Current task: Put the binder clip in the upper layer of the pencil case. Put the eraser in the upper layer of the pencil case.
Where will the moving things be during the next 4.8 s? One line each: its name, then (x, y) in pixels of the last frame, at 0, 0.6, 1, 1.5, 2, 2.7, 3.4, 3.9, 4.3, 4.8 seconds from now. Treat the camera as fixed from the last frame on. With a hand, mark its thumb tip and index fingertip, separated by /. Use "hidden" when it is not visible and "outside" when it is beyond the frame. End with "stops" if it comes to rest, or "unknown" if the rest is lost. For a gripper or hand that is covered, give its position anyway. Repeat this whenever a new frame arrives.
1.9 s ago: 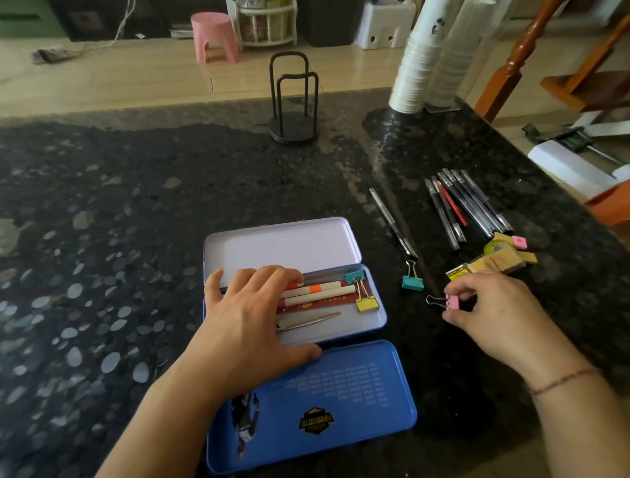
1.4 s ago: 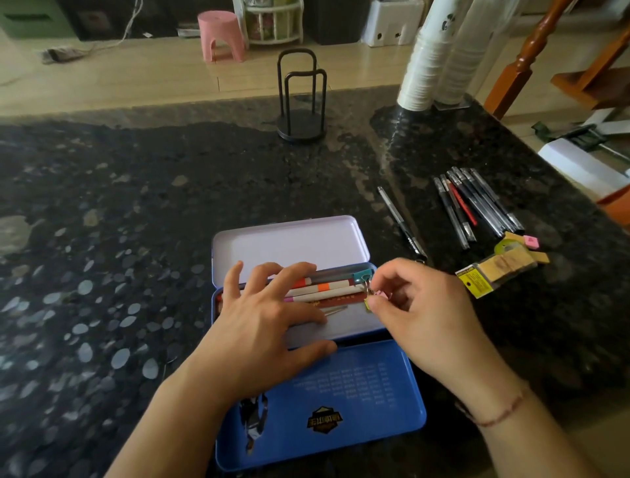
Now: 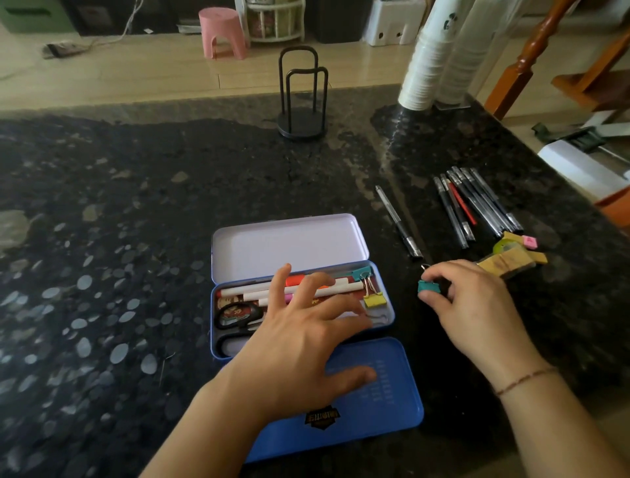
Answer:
teal binder clip: (428, 287) (377, 304) (376, 299) (374, 292) (382, 275) (354, 302) stops
yellow pack of erasers: (500, 264) (500, 264) (500, 264) (500, 264) (500, 264) (500, 264) (477, 285) (404, 262) (290, 325) (299, 326)
left hand: (379, 366)/(375, 318) (367, 361)/(356, 324) (364, 359)/(351, 329) (362, 325)/(354, 300) (356, 329)/(346, 319) (359, 338)/(348, 328) (349, 304)/(341, 306) (294, 260)/(299, 252) (295, 306)/(299, 299) (299, 321)/(301, 310)
right hand: (422, 291)/(420, 273) (379, 293)/(365, 292) (367, 297)/(353, 292) (379, 281)/(365, 274) (380, 284)/(381, 272) (363, 293)/(364, 273) (469, 287)/(475, 264) (439, 247)/(414, 232) (317, 306)/(304, 292) (319, 319)/(318, 302)

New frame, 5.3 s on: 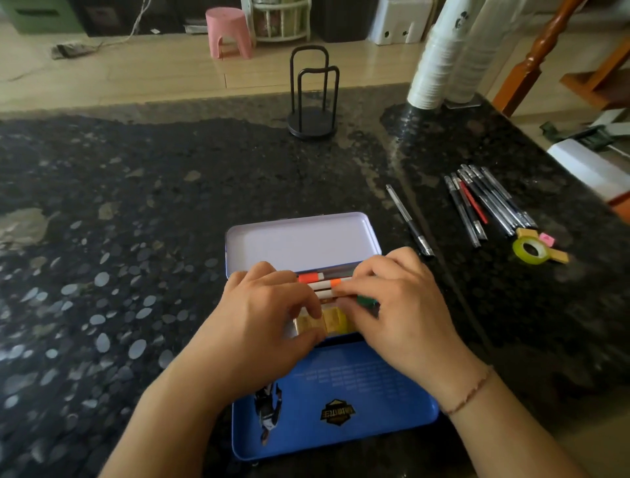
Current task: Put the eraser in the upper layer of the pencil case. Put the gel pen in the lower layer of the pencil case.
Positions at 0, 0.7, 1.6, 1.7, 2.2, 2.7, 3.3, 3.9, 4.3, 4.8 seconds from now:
yellow pack of erasers: (323, 321) (345, 318) (331, 326) stops
black gel pen: (462, 211) (462, 211) (438, 305) (375, 361) (394, 383) (460, 402) (465, 391) stops
black gel pen: (470, 207) (470, 207) (470, 207) (470, 207) (466, 202) (465, 317) (437, 418) stops
black gel pen: (486, 203) (486, 203) (486, 203) (486, 203) (486, 203) (486, 203) (492, 198) (475, 301) (439, 411) (439, 411)
black gel pen: (492, 198) (492, 198) (492, 198) (492, 198) (492, 198) (492, 198) (492, 198) (492, 198) (492, 198) (503, 191)
blue pencil case tray: (335, 397) (335, 397) (335, 397) (335, 397) (332, 388) (392, 399) (394, 391) (413, 406) (399, 391) (416, 394)
left hand: (326, 334)/(321, 321) (349, 369)/(349, 332) (318, 303)/(321, 291) (330, 302)/(339, 291) (398, 442)/(418, 345) outside/(471, 421) (451, 473)/(441, 378) (423, 361)/(403, 288) (452, 455)/(425, 353) (472, 422)/(443, 306)
right hand: (341, 302)/(336, 294) (433, 325)/(456, 336) (480, 348)/(462, 335) (436, 395)/(417, 373) (476, 225)/(493, 233) (509, 374)/(518, 376) (505, 223)/(513, 226) (520, 311)/(511, 307) (481, 285)/(481, 278) (525, 215)/(531, 219)

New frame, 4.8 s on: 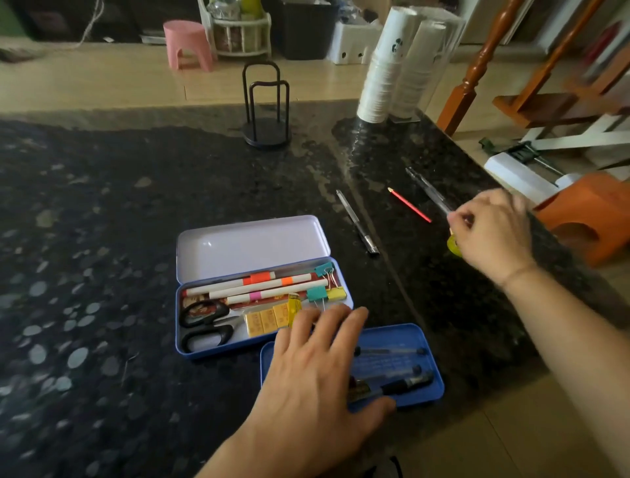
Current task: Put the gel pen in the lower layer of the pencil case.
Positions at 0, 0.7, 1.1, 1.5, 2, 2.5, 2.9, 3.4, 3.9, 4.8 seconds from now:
black gel pen: (433, 193) (371, 379) stops
pair of black gel pens: (439, 201) (439, 201) (426, 189) (430, 177) (373, 358) (371, 366) stops
black gel pen: (357, 223) (357, 223) (357, 223) (357, 223) (357, 223) (354, 216) (362, 345) (360, 343) (373, 342) (384, 343)
blue pencil case tray: (351, 372) (353, 370) (354, 370) (355, 377) (355, 377) (350, 377) (353, 378) (359, 380) (370, 381) (370, 381)
left hand: (400, 392)/(375, 291) (399, 422)/(378, 322) (397, 411)/(386, 312) (353, 337)/(350, 280) (326, 331)/(345, 311) (307, 354)/(280, 345) (288, 376)/(270, 346) (296, 387)/(296, 352) (322, 349)/(330, 332) (334, 359)/(342, 345)
right hand: (452, 214)/(458, 218) (455, 231)/(458, 225) (433, 205)/(448, 202) (440, 200)/(441, 191) (384, 347)/(379, 331) (360, 220)/(367, 226) (415, 337)/(393, 329) (392, 331)/(375, 325) (399, 341)/(399, 332) (424, 350)/(424, 333)

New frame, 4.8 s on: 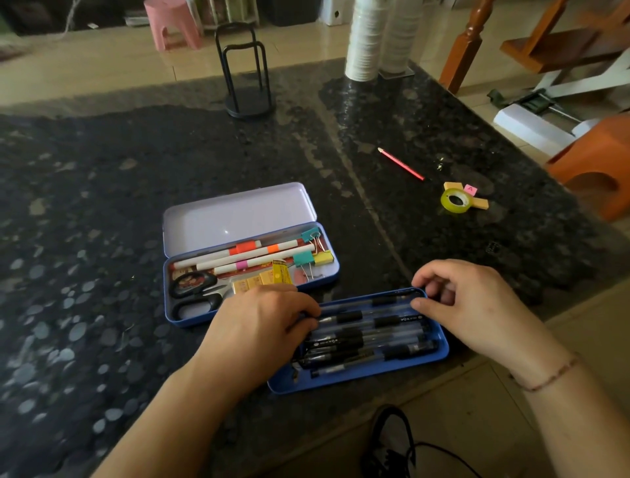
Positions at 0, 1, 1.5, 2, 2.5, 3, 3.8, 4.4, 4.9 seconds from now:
pair of black gel pens: (369, 329) (369, 329) (367, 323) (366, 322) (366, 320) (366, 319) (348, 324) stops
left hand: (319, 319)/(327, 306) (324, 319)/(315, 317) (324, 315)/(310, 317) (319, 326)/(312, 322) (319, 322)/(312, 322) (324, 321)/(308, 322) (323, 345)/(312, 337) (329, 336)/(315, 331) (333, 367)/(325, 346)
right hand: (412, 306)/(412, 290) (420, 319)/(415, 307) (414, 310)/(419, 303) (418, 318)/(418, 313) (419, 305)/(429, 308) (416, 307)/(428, 309) (421, 299)/(436, 303) (420, 324)/(437, 318) (358, 356)/(354, 340)

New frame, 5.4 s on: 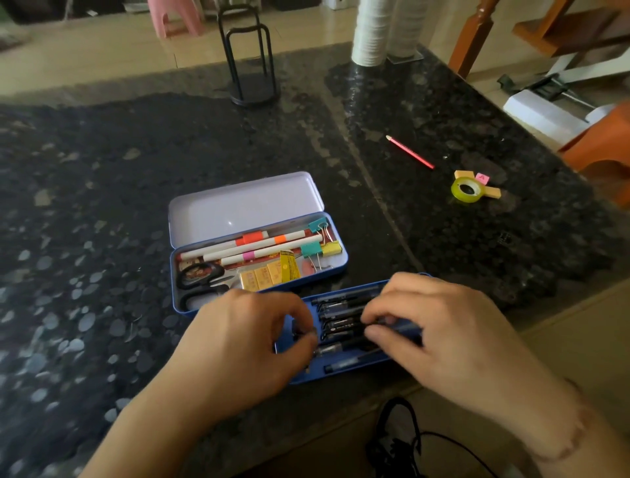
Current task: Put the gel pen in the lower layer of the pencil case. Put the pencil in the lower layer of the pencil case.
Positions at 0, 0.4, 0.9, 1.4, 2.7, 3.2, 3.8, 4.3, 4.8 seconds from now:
black gel pen: (363, 340) (371, 343) (368, 308) (385, 330) stops
short red pencil: (411, 152) (411, 152) (411, 152) (411, 152) (411, 152) (411, 152) (411, 152) (407, 149) (400, 362)
left hand: (323, 337)/(317, 330) (336, 343)/(327, 322) (304, 269)/(292, 244) (331, 314)/(341, 311) (354, 346)/(330, 341) (357, 348)/(334, 341) (360, 345)/(327, 345) (359, 345)/(325, 346) (359, 345)/(327, 350)
right hand: (370, 333)/(364, 331) (385, 314)/(381, 311) (418, 300)/(376, 292) (422, 314)/(395, 301) (420, 325)/(418, 315) (430, 324)/(428, 317) (456, 254)/(457, 250) (432, 156)/(435, 155) (446, 352)/(440, 347)

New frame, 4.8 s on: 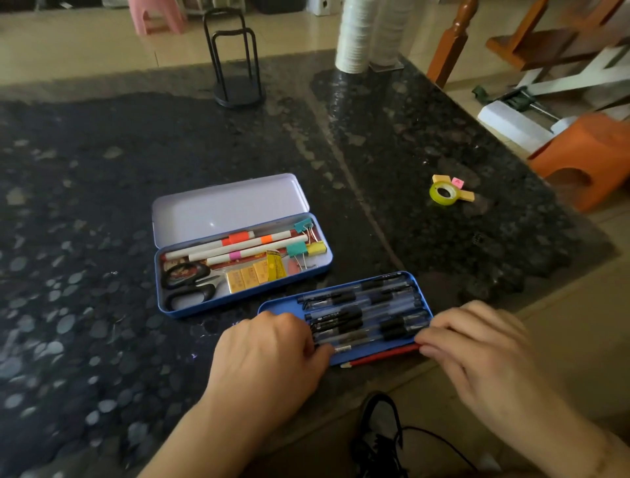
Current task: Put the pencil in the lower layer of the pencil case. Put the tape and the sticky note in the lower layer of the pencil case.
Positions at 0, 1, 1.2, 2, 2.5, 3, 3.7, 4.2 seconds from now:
yellow-green tape roll: (443, 193) (443, 193) (443, 193) (443, 193) (443, 193) (357, 264) (296, 317) (297, 316)
left hand: (343, 341)/(312, 346) (343, 344)/(311, 347) (340, 345)/(318, 338) (337, 333)/(314, 338) (299, 320)/(250, 335) (283, 329)/(271, 349) (287, 313)/(273, 327) (297, 311)/(264, 330)
right hand: (425, 345)/(419, 341) (439, 328)/(431, 318) (438, 326)/(433, 325) (422, 319)/(422, 321) (446, 211)/(460, 183) (365, 289)/(362, 270) (310, 347)/(301, 329) (457, 208)/(472, 186)

